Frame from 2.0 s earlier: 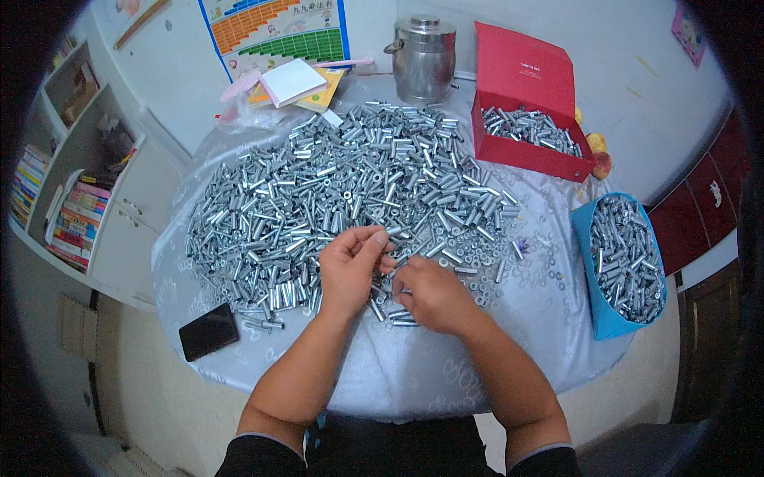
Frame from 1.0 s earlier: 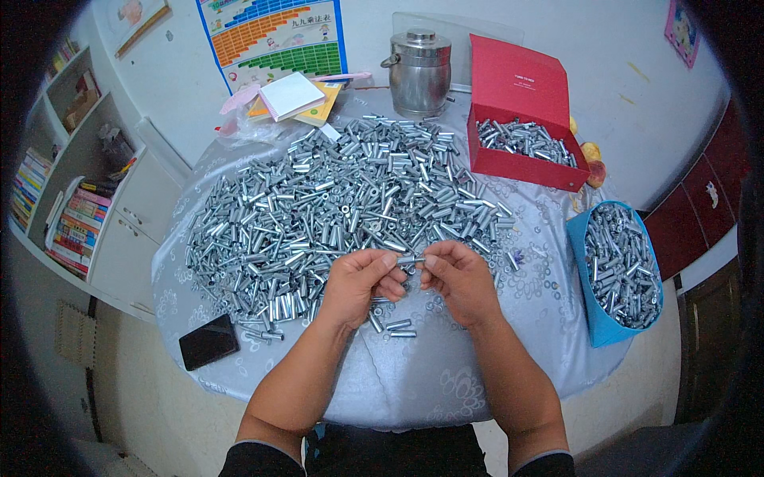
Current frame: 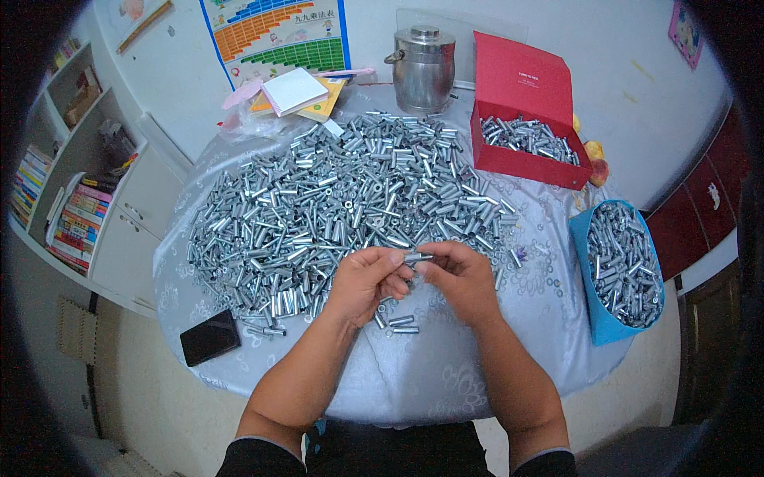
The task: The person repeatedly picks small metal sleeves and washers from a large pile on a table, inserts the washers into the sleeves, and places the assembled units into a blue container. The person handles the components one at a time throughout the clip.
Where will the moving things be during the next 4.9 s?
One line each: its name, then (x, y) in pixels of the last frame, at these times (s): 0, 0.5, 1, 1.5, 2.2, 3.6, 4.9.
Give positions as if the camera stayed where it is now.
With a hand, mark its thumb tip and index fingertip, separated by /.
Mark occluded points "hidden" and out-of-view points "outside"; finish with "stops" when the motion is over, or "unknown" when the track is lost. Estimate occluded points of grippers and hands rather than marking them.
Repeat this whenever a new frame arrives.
metal sleeve with bolt: (413, 258) (409, 252) (408, 252) (407, 251) (395, 244) (411, 255) (400, 246)
small metal washer: hidden hidden hidden hidden (426, 285) (428, 252) hidden
left hand: (395, 254)/(404, 258) (389, 251)/(400, 255) (387, 250)/(399, 255) (387, 250)/(398, 255) (377, 243)/(388, 248) (392, 252)/(402, 259) (382, 245)/(391, 251)
right hand: (422, 266)/(421, 250) (430, 259)/(424, 245) (427, 258)/(424, 242) (431, 257)/(427, 242) (424, 290)/(427, 282) (434, 252)/(430, 250) (417, 283)/(420, 275)

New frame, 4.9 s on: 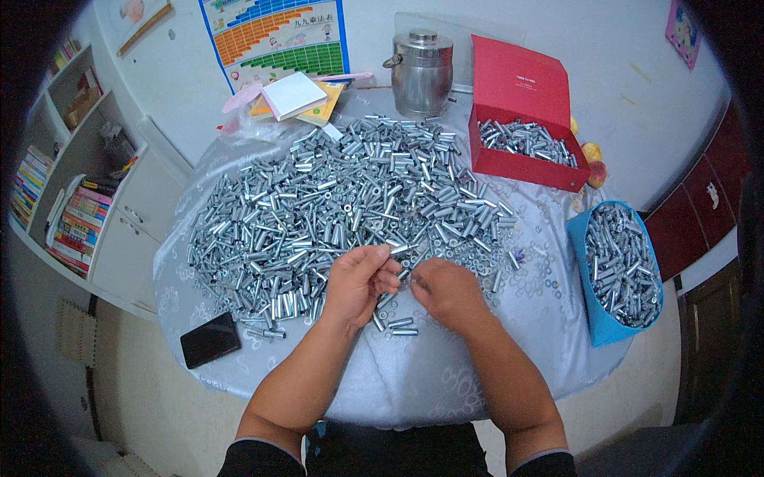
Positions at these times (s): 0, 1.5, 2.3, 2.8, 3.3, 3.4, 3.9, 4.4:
metal sleeve with bolt: (399, 249) (408, 258) stops
small metal nut: (413, 278) (424, 255) stops
left hand: (381, 248)/(389, 254) (389, 255)/(398, 259) (396, 260)/(404, 259) (397, 260)/(405, 260) (396, 260)/(404, 260) (396, 260)/(404, 260) (395, 259)/(402, 261) (401, 265)/(405, 254)
right hand: (415, 286)/(419, 278) (425, 263)/(427, 251) (429, 259)/(430, 269) (438, 252)/(434, 265) (439, 250)/(437, 275) (436, 250)/(432, 276) (431, 255)/(428, 268) (430, 259)/(428, 261)

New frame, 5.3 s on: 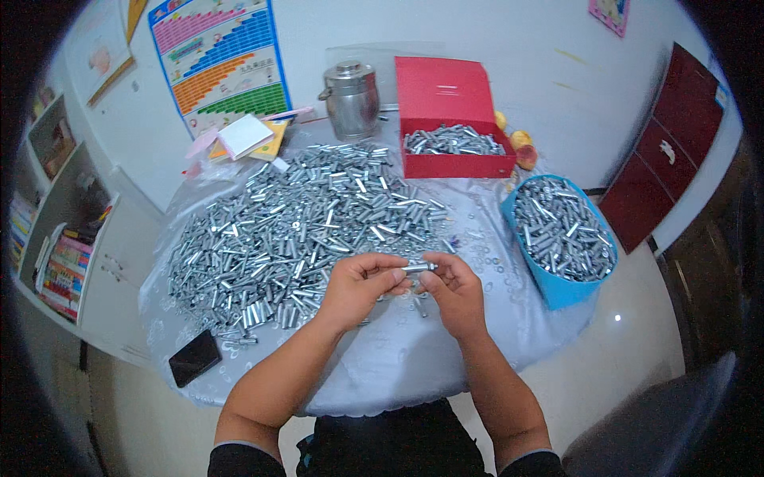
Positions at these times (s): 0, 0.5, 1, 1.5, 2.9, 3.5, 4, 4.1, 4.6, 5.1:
metal sleeve with bolt: (417, 268) (526, 276) hidden hidden hidden hidden hidden hidden hidden hidden
small metal nut: (431, 267) (535, 282) hidden hidden hidden hidden hidden hidden hidden hidden
left hand: (398, 273)/(404, 264) (512, 272)/(514, 265) (458, 227)/(462, 226) (342, 279)/(343, 276) (328, 268)/(329, 250) (340, 276)/(342, 262) (333, 266)/(335, 250) (328, 263)/(333, 249) (318, 255)/(322, 252) (319, 257)/(321, 253)
right hand: (428, 268)/(425, 262) (532, 283)/(532, 275) (560, 264)/(561, 255) (383, 259)/(385, 256) (368, 270)/(363, 263) (371, 248)/(373, 237) (375, 243)/(378, 235) (373, 248)/(376, 239) stops

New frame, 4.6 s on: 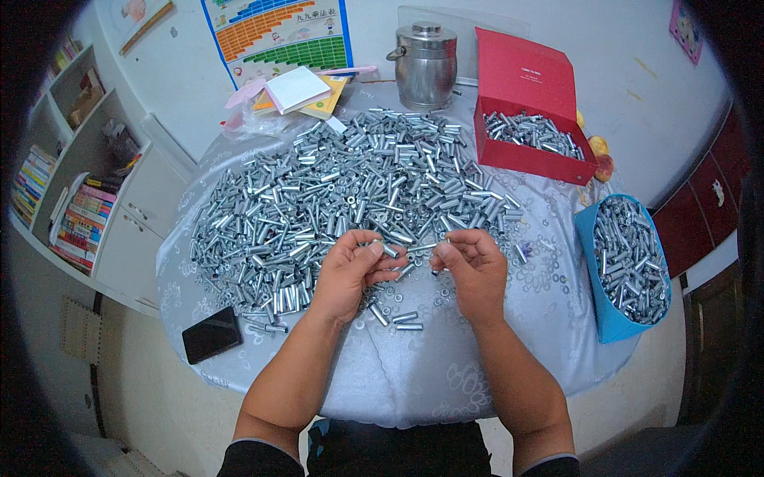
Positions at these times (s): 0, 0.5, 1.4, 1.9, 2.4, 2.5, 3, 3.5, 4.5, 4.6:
metal sleeve: (387, 249) (389, 249) (391, 251) (395, 256) (388, 247) (390, 247) (395, 249) (395, 251) (412, 265) (413, 266)
threaded metal bolt: (425, 247) (423, 248) (425, 246) (427, 246) (422, 250) (422, 249) (422, 247) (410, 259) hidden hidden
left hand: (378, 243)/(381, 238) (378, 245)/(380, 240) (383, 249)/(385, 239) (396, 263)/(401, 247) (375, 245)/(378, 237) (376, 246)/(378, 238) (381, 246)/(381, 240) (375, 243)/(379, 238) (414, 274)/(419, 265) (414, 275)/(419, 265)
right hand: (443, 246)/(446, 238) (441, 248)/(444, 239) (443, 246)/(445, 236) (444, 245)/(445, 235) (442, 248)/(442, 241) (441, 248)/(444, 239) (443, 248)/(445, 239) (418, 270)/(416, 261) (427, 267)/(428, 258) (428, 269)/(428, 260)

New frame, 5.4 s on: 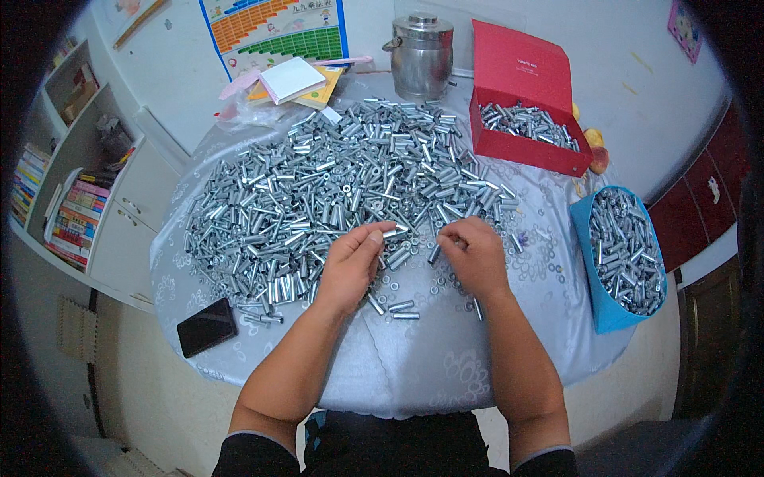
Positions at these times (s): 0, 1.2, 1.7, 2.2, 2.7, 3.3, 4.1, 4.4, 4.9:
small metal washer: hidden (427, 243) (422, 241) (413, 240) (410, 239) hidden hidden hidden hidden
small metal washer: hidden hidden hidden hidden hidden (406, 268) (417, 239) stops
left hand: (381, 233)/(393, 229) (381, 234)/(388, 235) (381, 235)/(393, 238) (378, 235)/(390, 245) (377, 235)/(390, 240) (364, 227)/(378, 230) (379, 234)/(392, 240) stops
right hand: (446, 239)/(448, 235) (434, 245)/(435, 242) (429, 241)/(426, 239) (421, 245)/(417, 241) (420, 245)/(415, 239) (411, 273)/(417, 267) (425, 236)/(421, 245) (425, 234)/(419, 243) (419, 241)/(413, 242)

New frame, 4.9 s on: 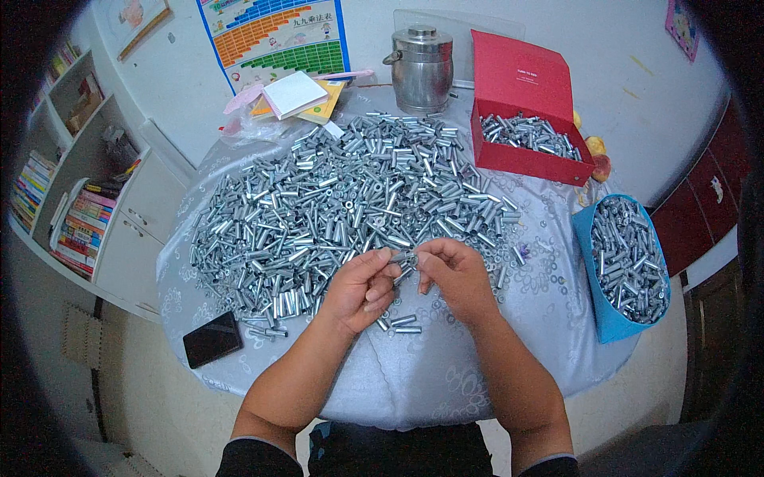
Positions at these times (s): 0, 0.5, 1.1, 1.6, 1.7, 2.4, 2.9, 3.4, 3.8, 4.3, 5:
metal sleeve: (400, 256) (391, 248) (387, 247) (399, 257) (399, 258) (398, 255) (402, 257) (404, 259) (396, 255) (395, 254) (407, 261)
small metal washer: hidden hidden (407, 282) (420, 254) (420, 256) (419, 254) (416, 256) (416, 258) hidden hidden hidden
small metal nut: hidden hidden hidden hidden hidden hidden hidden hidden hidden (439, 301) (423, 260)
left hand: (380, 251)/(394, 258) (373, 246)/(386, 248) (369, 244)/(382, 246) (381, 251)/(393, 255) (381, 252)/(395, 255) (380, 252)/(393, 258) (383, 252)/(394, 262) (385, 253)/(394, 263) (379, 250)/(388, 265) (378, 246)/(389, 261) (389, 254)/(395, 264)
right hand: (421, 256)/(416, 257) (425, 264)/(422, 261) (414, 282)/(418, 278) (426, 252)/(422, 260) (427, 251)/(422, 259) (427, 258)/(423, 252) (424, 258)/(424, 253) (422, 263)/(422, 253) (444, 264)/(446, 257) (446, 309)/(441, 299) (427, 268)/(430, 255)

